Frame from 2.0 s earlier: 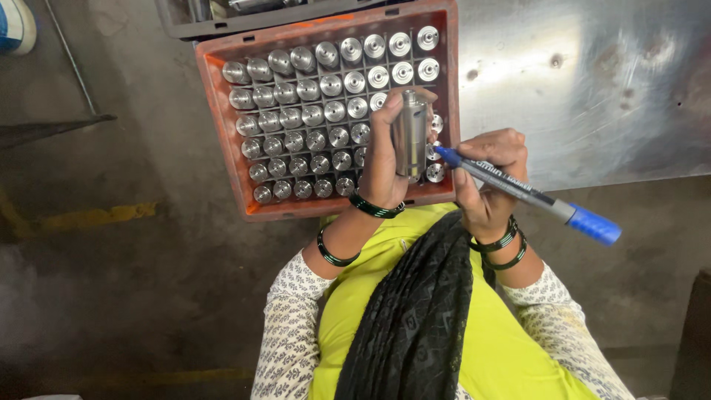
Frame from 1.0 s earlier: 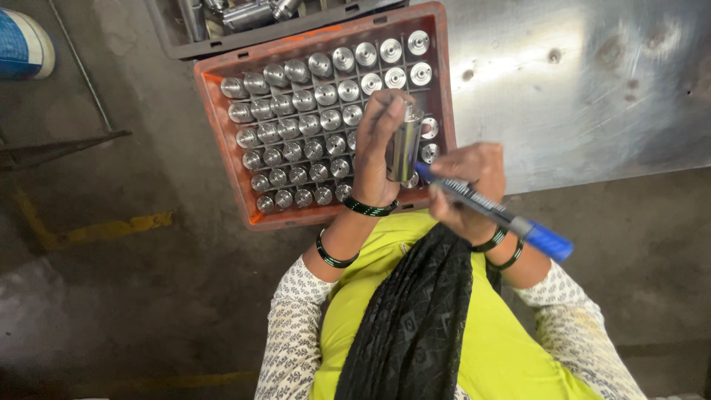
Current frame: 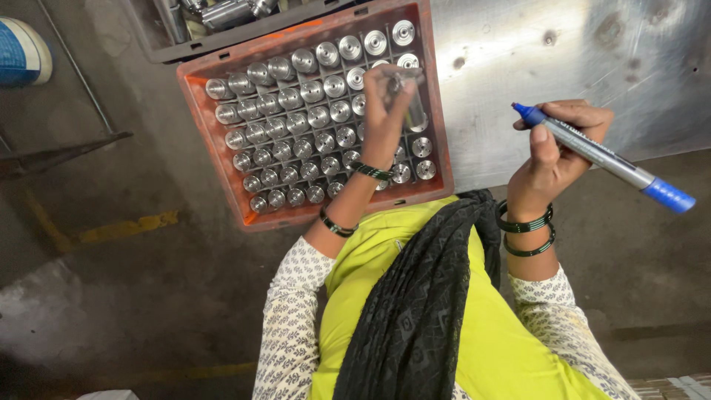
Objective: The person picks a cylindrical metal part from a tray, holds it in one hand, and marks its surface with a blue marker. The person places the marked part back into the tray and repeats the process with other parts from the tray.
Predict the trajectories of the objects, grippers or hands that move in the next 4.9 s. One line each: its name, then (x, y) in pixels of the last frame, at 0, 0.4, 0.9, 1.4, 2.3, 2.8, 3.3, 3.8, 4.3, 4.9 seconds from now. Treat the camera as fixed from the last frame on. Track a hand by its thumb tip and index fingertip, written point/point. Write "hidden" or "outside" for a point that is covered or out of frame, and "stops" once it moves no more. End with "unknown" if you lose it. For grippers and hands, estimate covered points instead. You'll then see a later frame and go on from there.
blue marker pen: (602, 157) (594, 147) (593, 142) (565, 132) (481, 221) (491, 219) (573, 198) (587, 174) (587, 166) (505, 190)
steel cylindrical part: (418, 121) (418, 121) (416, 119) (374, 111) (385, 149) (392, 146) (411, 117) (415, 124) stops
left hand: (416, 80)/(402, 63) (428, 103)/(424, 85) (425, 129)/(425, 101) (366, 70)/(392, 69) (394, 111)/(404, 100) (377, 95)/(406, 98) (428, 117)/(414, 93) (403, 130)/(407, 109) (400, 141)/(379, 108) (375, 88)/(409, 81)
right hand: (543, 122)/(557, 112) (534, 116)/(549, 109) (532, 113)/(548, 102) (498, 113)/(516, 100) (424, 171)/(434, 164) (424, 174)/(439, 169) (504, 150)/(530, 144) (526, 135)/(548, 128) (521, 133)/(539, 127) (437, 159)/(455, 152)

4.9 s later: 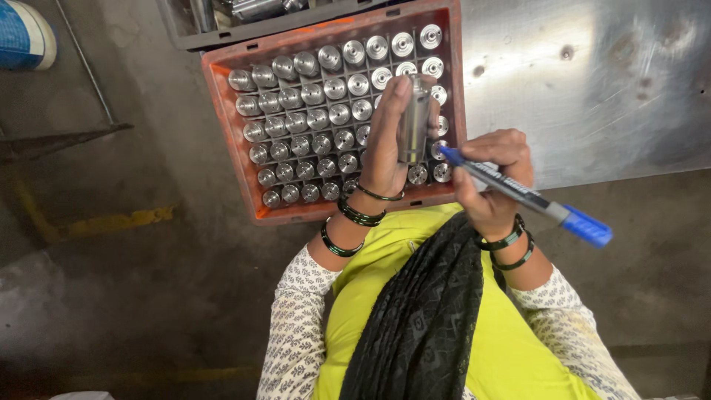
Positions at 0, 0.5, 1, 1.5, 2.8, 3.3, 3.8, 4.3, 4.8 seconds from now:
blue marker pen: (524, 194) (503, 204) (504, 192) (567, 181) (557, 156) (551, 174) (522, 201) (513, 201) (497, 212)
steel cylindrical part: hidden hidden hidden hidden (385, 131) (402, 124) (415, 136) (413, 142) (425, 141)
left hand: (401, 88)/(432, 84) (393, 91)/(425, 90) (387, 85)/(413, 94) (429, 141)/(415, 116) (396, 148)/(388, 119) (385, 84)/(417, 86) (409, 102)/(419, 97) (390, 94)/(428, 107) (395, 95)/(421, 105)
right hand: (456, 161)/(475, 156) (443, 158)/(454, 154) (443, 148)/(458, 139) (500, 143)/(522, 136) (496, 131)/(514, 124) (486, 149)/(505, 140) (454, 164)/(471, 157) (439, 156)/(457, 149) (439, 168)/(457, 162)

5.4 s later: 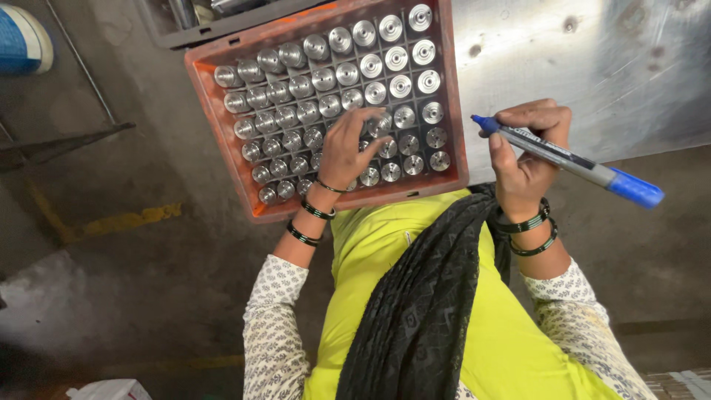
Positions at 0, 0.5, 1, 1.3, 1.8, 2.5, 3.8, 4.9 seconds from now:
blue marker pen: (567, 159) (579, 156) (559, 175) (549, 189) (438, 233) (408, 256) (469, 153) (468, 156)
steel cylindrical part: hidden (361, 121) (364, 116) (320, 149) (334, 171) (322, 190) (317, 168) (306, 196)
left hand: (391, 140)/(376, 115) (369, 130)/(361, 98) (378, 117)/(365, 89) (275, 155)/(307, 115) (316, 147)/(345, 131) (313, 149)/(335, 145) (310, 131)/(339, 121) (305, 143)/(354, 148)
right hand: (492, 128)/(513, 124) (506, 130)/(526, 125) (490, 150)/(507, 145) (481, 159)/(500, 152) (378, 204)/(395, 194) (359, 212)/(361, 209) (438, 122)/(450, 115) (432, 125)/(446, 118)

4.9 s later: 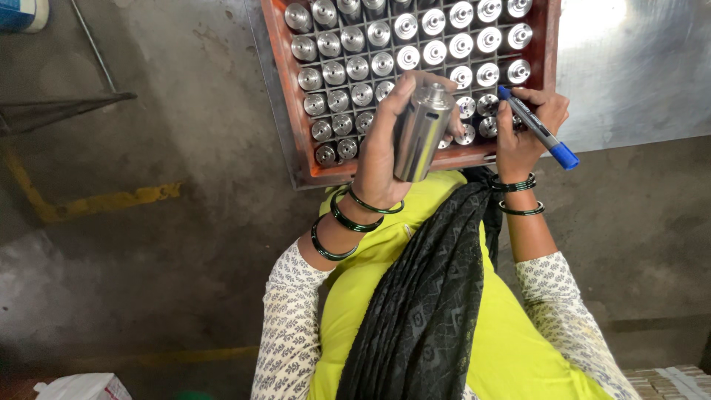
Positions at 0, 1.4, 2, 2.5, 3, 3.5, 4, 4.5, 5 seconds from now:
blue marker pen: (537, 127) (532, 127) (529, 130) (534, 128) (506, 182) (504, 179) (486, 203) (584, 126) (557, 120)
steel cylindrical part: (422, 133) (457, 94) (437, 84) stops
steel cylindrical part: hidden hidden (408, 88) (396, 86) (397, 115) (405, 121) (408, 118) (433, 104) (408, 96)
left hand: (403, 85)/(450, 97) (465, 108)/(469, 72) (407, 97)/(422, 71) (392, 47)/(409, 45) (386, 84)/(411, 78) (387, 76)/(416, 78) (385, 68)/(420, 79) (422, 73)/(447, 63) (421, 106)/(425, 74)
right hand: (499, 93)/(517, 86) (495, 97)/(511, 90) (493, 100)/(509, 93) (498, 97)/(515, 91) (443, 150)/(457, 139) (436, 144)/(454, 134) (424, 158)/(440, 148) (523, 92)/(539, 90) (515, 91)/(529, 87)

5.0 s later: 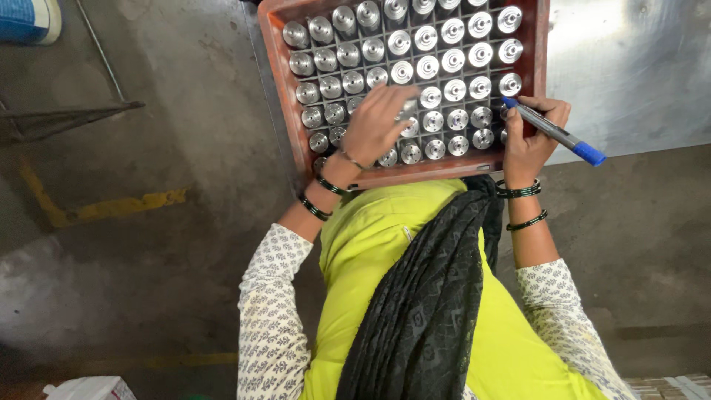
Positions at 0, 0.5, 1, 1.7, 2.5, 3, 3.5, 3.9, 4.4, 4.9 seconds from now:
blue marker pen: (552, 130) (554, 128) (557, 124) (487, 198) (472, 205) (555, 159) (550, 144) (553, 135) (576, 136) (538, 173)
steel cylindrical part: hidden (382, 104) (377, 126) (404, 141) (395, 136) (381, 104) stops
steel cylindrical part: hidden hidden hidden hidden hidden hidden (361, 108) (359, 106) (363, 87) (400, 105)
left hand: (418, 117)/(421, 86) (382, 110)/(398, 90) (376, 102)/(397, 77) (400, 109)/(413, 103) (370, 96)/(393, 97) (396, 108)/(372, 88) (371, 119)/(363, 89) (375, 109)/(362, 86) (328, 70)/(388, 55) (399, 83)/(402, 59)
right hand: (511, 102)/(525, 98) (512, 99)/(526, 96) (512, 97)/(528, 97) (426, 167)/(438, 154) (415, 171)/(428, 159) (494, 128)/(514, 123) (496, 120)/(513, 117) (497, 114)/(512, 113) (511, 107)/(533, 102) (465, 146)/(488, 136)

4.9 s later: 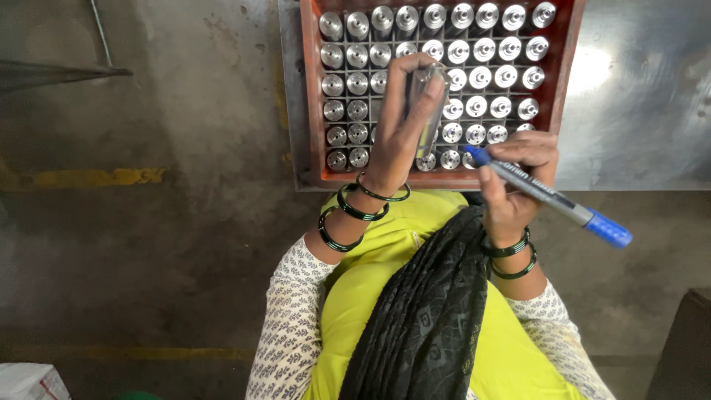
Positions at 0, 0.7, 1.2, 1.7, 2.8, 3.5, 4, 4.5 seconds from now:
blue marker pen: (548, 196) (511, 211) (493, 223) (571, 172) (554, 153) (545, 180) (493, 224) (505, 223)
steel cylindrical part: (428, 111) (428, 133) (424, 131) (395, 96) (379, 111) (379, 111) hidden hidden
steel cylindrical part: (357, 110) (357, 110) (357, 110) hidden (356, 110) (426, 107) (417, 136) (419, 134)
left hand: (433, 90)/(435, 68) (420, 91)/(438, 91) (409, 79)/(428, 88) (409, 104)/(390, 86) (369, 116)/(364, 81) (413, 85)/(433, 71) (415, 96)/(427, 96) (406, 87)/(428, 98)
right hand: (481, 161)/(503, 154) (448, 169)/(468, 162) (443, 171)/(458, 166) (520, 136)/(537, 135) (504, 130)/(521, 127) (478, 155)/(496, 143) (438, 175)/(449, 165) (439, 176)/(456, 169)

